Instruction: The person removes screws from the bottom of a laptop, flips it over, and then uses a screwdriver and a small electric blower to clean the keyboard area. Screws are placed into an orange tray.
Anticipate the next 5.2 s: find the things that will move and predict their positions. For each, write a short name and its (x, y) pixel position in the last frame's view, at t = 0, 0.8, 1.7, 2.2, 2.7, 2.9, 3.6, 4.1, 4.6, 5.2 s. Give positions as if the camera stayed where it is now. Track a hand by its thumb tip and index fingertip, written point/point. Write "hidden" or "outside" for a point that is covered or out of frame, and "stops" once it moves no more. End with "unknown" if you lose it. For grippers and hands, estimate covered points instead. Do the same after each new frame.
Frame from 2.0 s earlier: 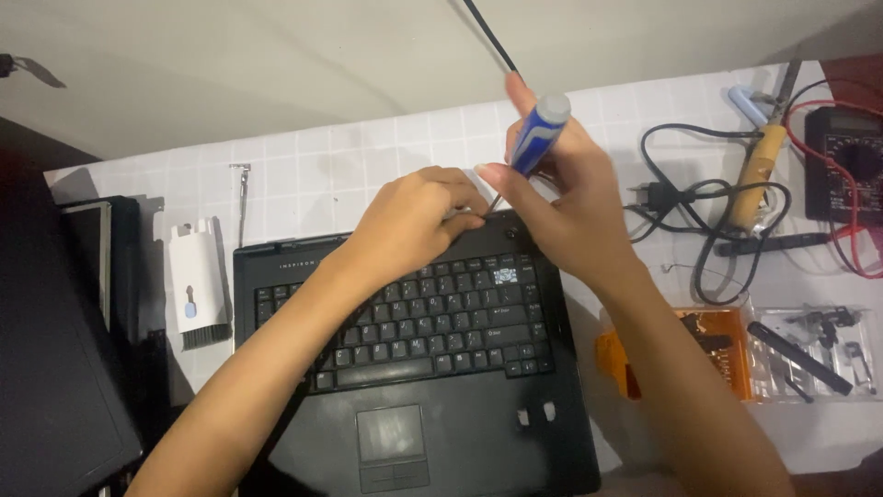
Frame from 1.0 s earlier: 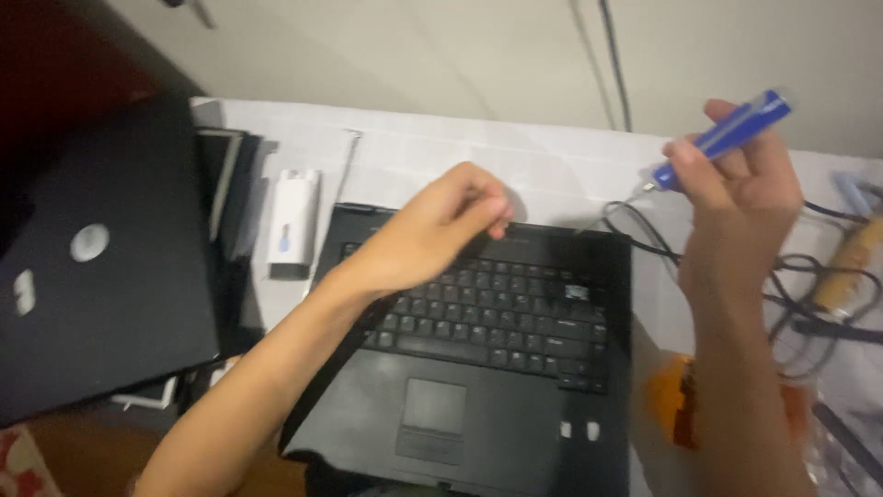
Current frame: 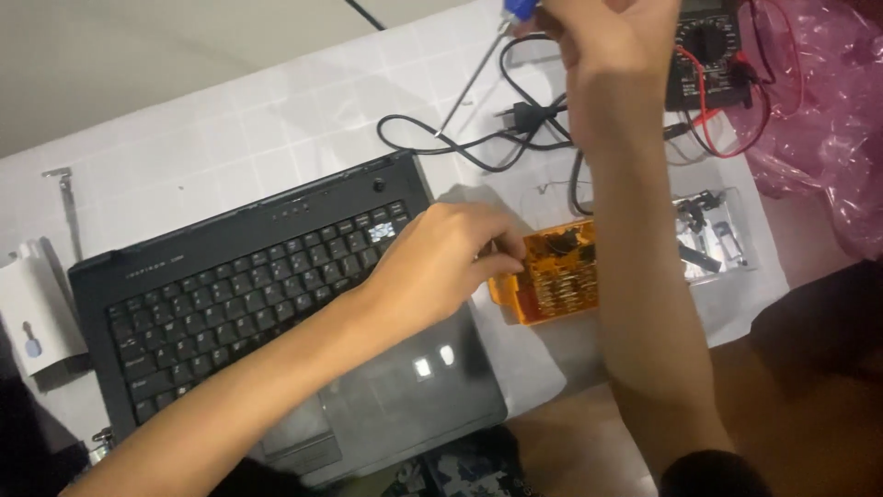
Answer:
blue and grey screwdriver: (513, 14) (232, 58) (163, 103) (174, 145) (129, 111) (152, 139) outside (265, 266) (283, 332) (283, 336)
white cleaning brush: (39, 315) (39, 315) (39, 315) (39, 315) (39, 315) (39, 315) (30, 307) outside (270, 153) (195, 197)
left hand: (515, 261)/(512, 264) (267, 193)/(250, 191) (230, 187)/(232, 167) (175, 174)/(156, 110) (96, 114)/(76, 83) (119, 145)/(61, 64) (16, 318)/outside (27, 277)/outside (290, 180)/(290, 139) (208, 213)/(217, 192)
right hand: outside (201, 88)/(198, 14) (160, 134)/(167, 140) (159, 179)/(151, 169) (163, 185)/(148, 149) (139, 175)/(138, 166) outside (267, 292)/(281, 321) (257, 353)/(306, 330) (260, 357)/(299, 336)

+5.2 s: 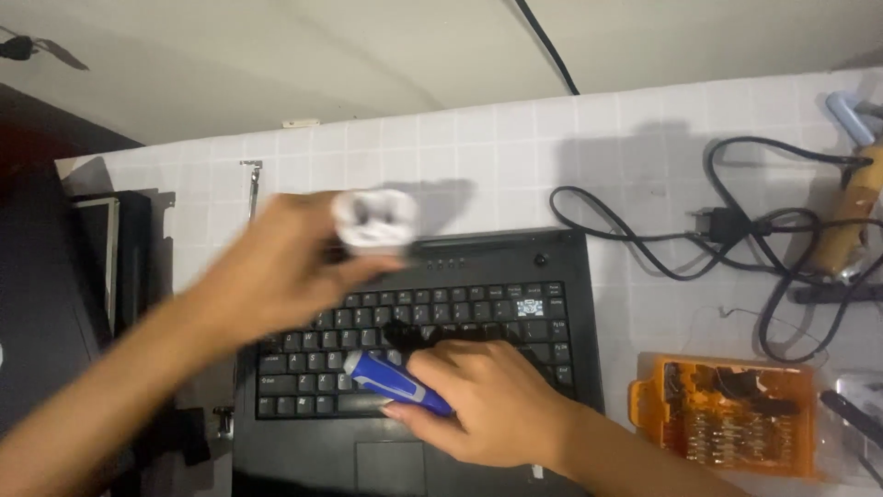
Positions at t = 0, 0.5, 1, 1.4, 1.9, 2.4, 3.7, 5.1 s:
blue and grey screwdriver: (417, 392) (422, 394) (439, 391) (432, 393) (418, 407) (414, 403) (425, 399) (417, 413)
white cleaning brush: (375, 231) (257, 239) (286, 244) (274, 279) (540, 242) (387, 213) (197, 280) (489, 192)
left hand: (395, 261)/(406, 240) (305, 270)/(308, 252) (308, 276)/(328, 256) (300, 291)/(305, 256) (526, 267)/(506, 271) (433, 252)/(442, 215) (273, 308)/(276, 275) (518, 256)/(513, 220)
right hand: (394, 410)/(429, 395) (393, 413)/(434, 405) (415, 417)/(439, 396) (406, 419)/(431, 399) (390, 417)/(423, 407) (388, 414)/(429, 404) (400, 418)/(429, 409) (390, 435)/(424, 410)

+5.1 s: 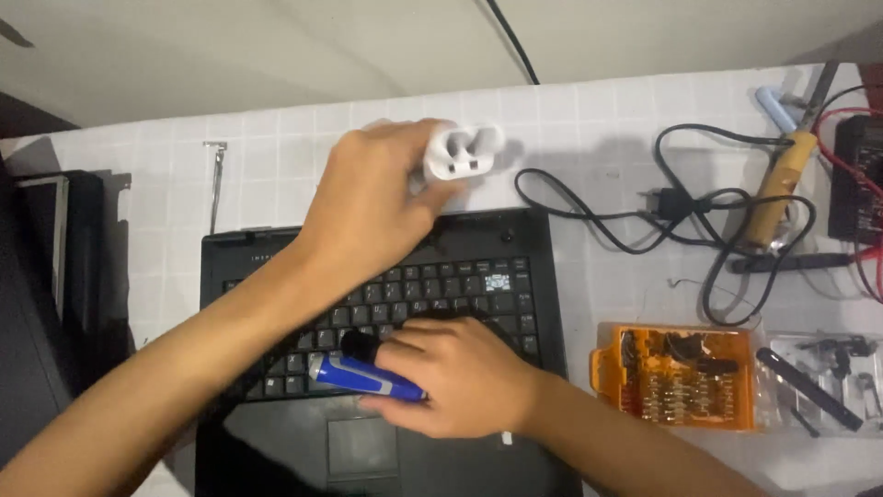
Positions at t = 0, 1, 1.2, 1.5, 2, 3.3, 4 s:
blue and grey screwdriver: (390, 385) (390, 383) (392, 387) (393, 383) (393, 343) (624, 136) (395, 157)
white cleaning brush: (458, 160) (373, 199) (333, 189) (282, 177) (125, 201) (165, 282) (165, 282)
left hand: (486, 225)/(481, 192) (398, 241)/(398, 208) (368, 239)/(357, 220) (319, 230)/(296, 212) (151, 240)/(105, 196) (352, 219)/(360, 194) (383, 226)/(391, 206)
right hand: (364, 407)/(398, 382) (365, 401)/(399, 383) (363, 400)/(396, 384) (361, 403)/(401, 387) (386, 367)/(404, 376) (573, 138)/(551, 152) (359, 175)/(375, 185)

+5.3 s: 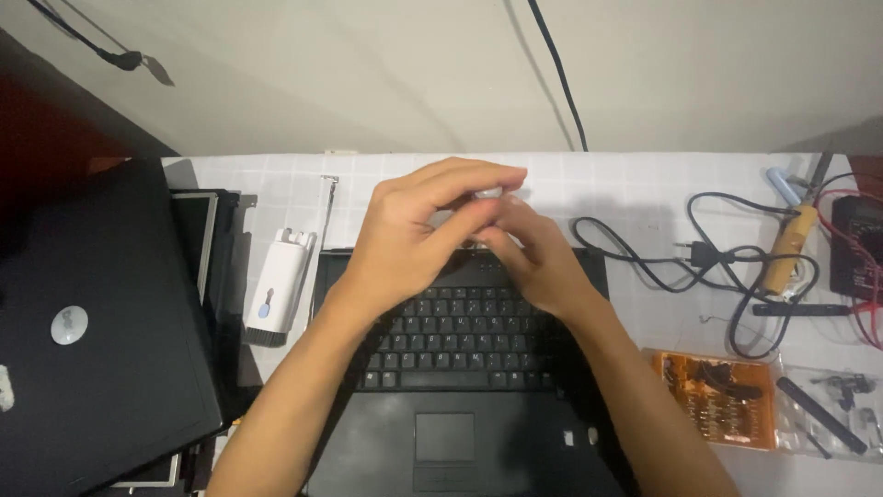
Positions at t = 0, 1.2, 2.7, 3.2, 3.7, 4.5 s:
blue and grey screwdriver: (497, 197) (513, 232) (482, 221) (481, 217) (484, 211) (497, 207)
left hand: (494, 204)/(517, 181) (521, 250)/(523, 207) (497, 249)/(493, 205) (500, 250)/(502, 201) (498, 243)/(500, 208) (459, 266)/(462, 253)
right hand: (481, 231)/(464, 236) (461, 237)/(479, 256) (475, 246)/(489, 239) (477, 239)/(482, 234) (467, 238)/(476, 240) (473, 233)/(483, 233)

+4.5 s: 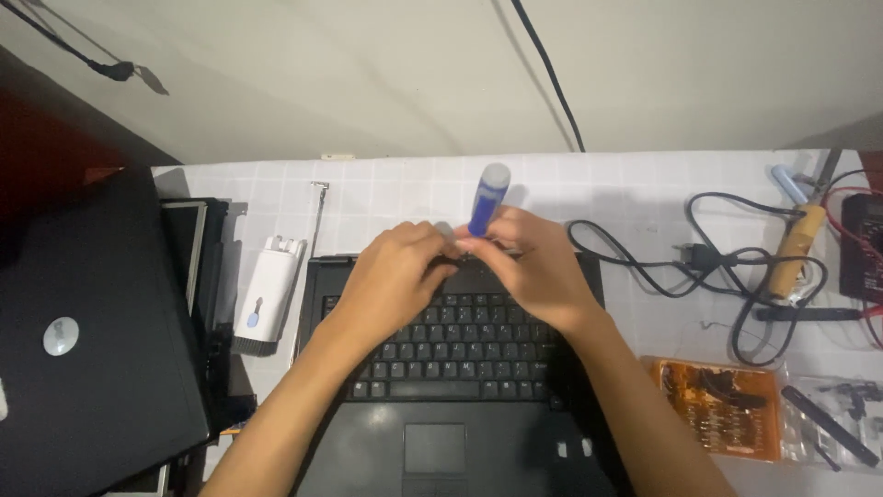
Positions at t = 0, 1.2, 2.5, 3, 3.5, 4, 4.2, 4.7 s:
blue and grey screwdriver: (483, 211) (662, 209) (518, 203) (474, 197) (474, 209) (483, 213) (476, 218) (475, 219)
left hand: (448, 271)/(451, 258) (452, 260)/(451, 252) (472, 253)/(480, 247) (463, 254)/(470, 246) (464, 252)/(472, 244) (477, 259)/(472, 245) (476, 257)/(471, 251) (469, 262)/(467, 250)
right hand: (459, 238)/(469, 237) (590, 249)/(591, 199) (490, 232)/(484, 197) (466, 232)/(459, 200) (466, 234)/(459, 219) (462, 248)/(472, 205) (460, 248)/(462, 216) (456, 254)/(474, 221)

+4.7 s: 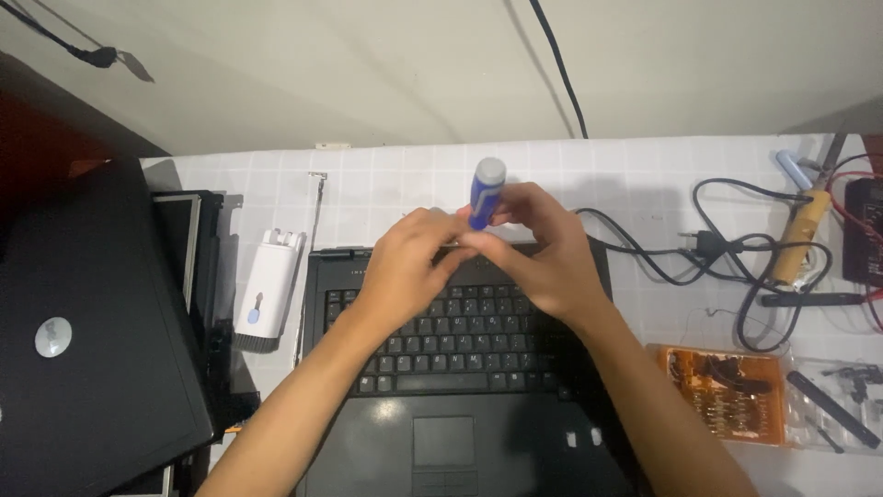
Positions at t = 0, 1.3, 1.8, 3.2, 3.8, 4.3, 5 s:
blue and grey screwdriver: (481, 207) (808, 247) (840, 257) (552, 158) (561, 163) (566, 205) (575, 223)
white cleaning brush: (269, 290) (269, 290) (269, 290) (269, 290) (269, 279) (319, 237) (430, 243)
left hand: (473, 251)/(470, 240) (626, 366)/(643, 337) (696, 381)/(726, 368) (393, 241)/(409, 234) (274, 293)/(254, 249) (352, 243)/(317, 207) (465, 267)/(441, 228)
right hand: (462, 243)/(480, 209) (818, 233)/(777, 214) (871, 224)/(798, 216) (549, 149)/(529, 139) (563, 146)/(546, 140) (569, 183)/(546, 198) (576, 208)/(551, 224)

